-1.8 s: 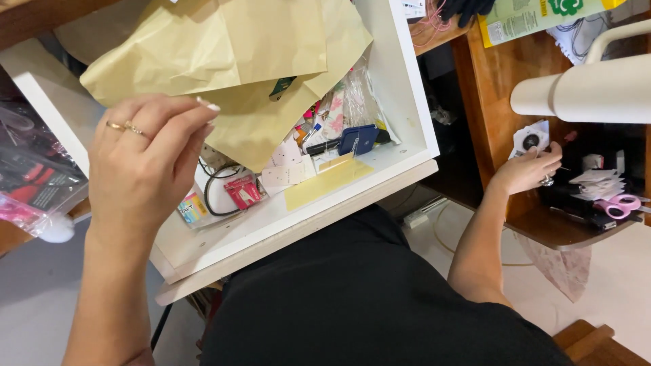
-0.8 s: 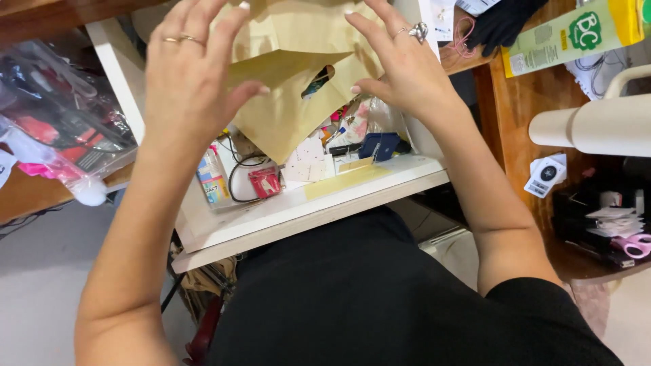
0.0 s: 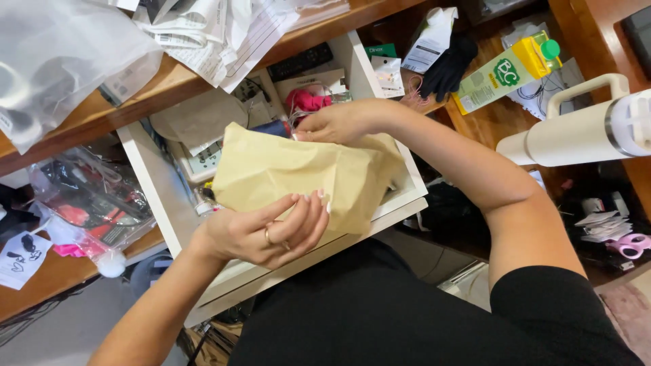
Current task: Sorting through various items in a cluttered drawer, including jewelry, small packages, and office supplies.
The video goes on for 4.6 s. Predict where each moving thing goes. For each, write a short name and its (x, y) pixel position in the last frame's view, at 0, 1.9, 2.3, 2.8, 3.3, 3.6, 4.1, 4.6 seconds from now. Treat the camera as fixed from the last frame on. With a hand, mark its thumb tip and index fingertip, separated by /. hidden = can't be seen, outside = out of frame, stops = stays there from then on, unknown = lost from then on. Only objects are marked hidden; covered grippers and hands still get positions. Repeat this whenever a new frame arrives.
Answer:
small navy blue case: (363, 189) (363, 189) (359, 190) (336, 175) (348, 183) (349, 200) (354, 203) (354, 203)
left hand: (306, 217)/(317, 209) (225, 184)/(231, 180) (218, 186)/(228, 184) (221, 188)/(230, 186) (219, 188)/(229, 187) (204, 190)/(222, 185) (206, 188)/(219, 185) (206, 186)/(215, 183)
right hand: (291, 141)/(296, 149) (393, 88)/(428, 76) (370, 189)/(366, 173) (345, 171)/(345, 159) (354, 180)/(353, 169) (357, 199)/(358, 187) (378, 176)/(350, 189) (339, 186)/(331, 185)

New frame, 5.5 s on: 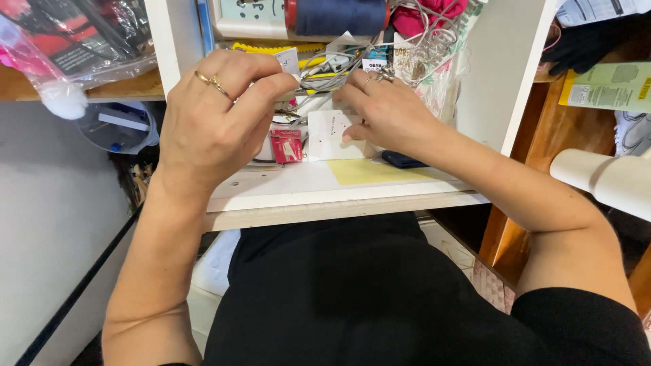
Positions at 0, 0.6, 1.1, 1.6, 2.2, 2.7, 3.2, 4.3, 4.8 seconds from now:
clear plastic packet with white card: (320, 102) (330, 111) (315, 90) (300, 94) (313, 114) outside hidden hidden outside
pink fabric scrunchie: (425, 16) (425, 16) (425, 16) (425, 16) (425, 16) (425, 16) (425, 16) outside hidden
left hand: (261, 71)/(285, 80) (262, 73)/(286, 80) (266, 74)/(287, 79) (265, 69)/(286, 77) (314, 120)/(307, 73) (294, 83)/(296, 68) (282, 73)/(287, 62) (277, 74)/(284, 62) (285, 81)/(297, 73)
right hand: (347, 139)/(340, 97) (363, 153)/(348, 123) (351, 146)/(324, 98) (333, 97)/(311, 75) (340, 109)/(332, 95) outside outside outside unknown

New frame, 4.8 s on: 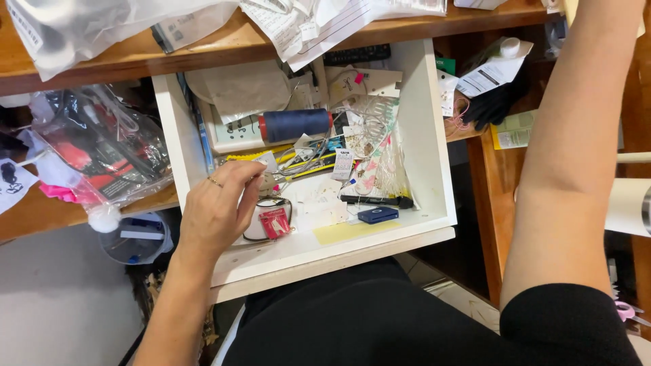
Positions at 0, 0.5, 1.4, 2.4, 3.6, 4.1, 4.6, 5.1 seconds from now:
long white display card with holes: (368, 82) (368, 82) (390, 109) (324, 169) (295, 155) (548, 50) (540, 26) (513, 41)
tangled white cord with tags: (366, 120) (366, 120) (359, 124) (303, 174) (327, 165) stops

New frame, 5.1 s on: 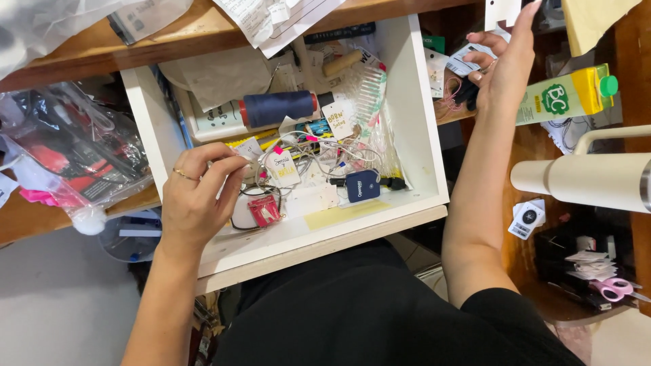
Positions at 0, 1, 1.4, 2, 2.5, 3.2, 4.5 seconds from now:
long white display card with holes: (503, 13) (486, 15) stops
tangled white cord with tags: (317, 155) (317, 155) (317, 155) (317, 155) (317, 155) (299, 180) (301, 160)
large spool of navy thread: (279, 108) (279, 108) (275, 106) (278, 95) (276, 99) stops
pair of yellow utility knives: (249, 142) (249, 142) (249, 142) (249, 142) (249, 142) (249, 142) (215, 143)
left hand: (240, 164)/(240, 161) (238, 162)/(234, 161) (179, 142)/(181, 143) (166, 140)/(171, 140) (247, 147)/(234, 133) (274, 209)/(260, 200) (228, 145)/(212, 159)
right hand: (538, 6)/(507, 9) (356, 79)/(362, 68) (295, 123)/(286, 91) (300, 101)/(291, 68) (298, 97)/(291, 63) (330, 193)/(321, 186) (306, 157)/(302, 144)

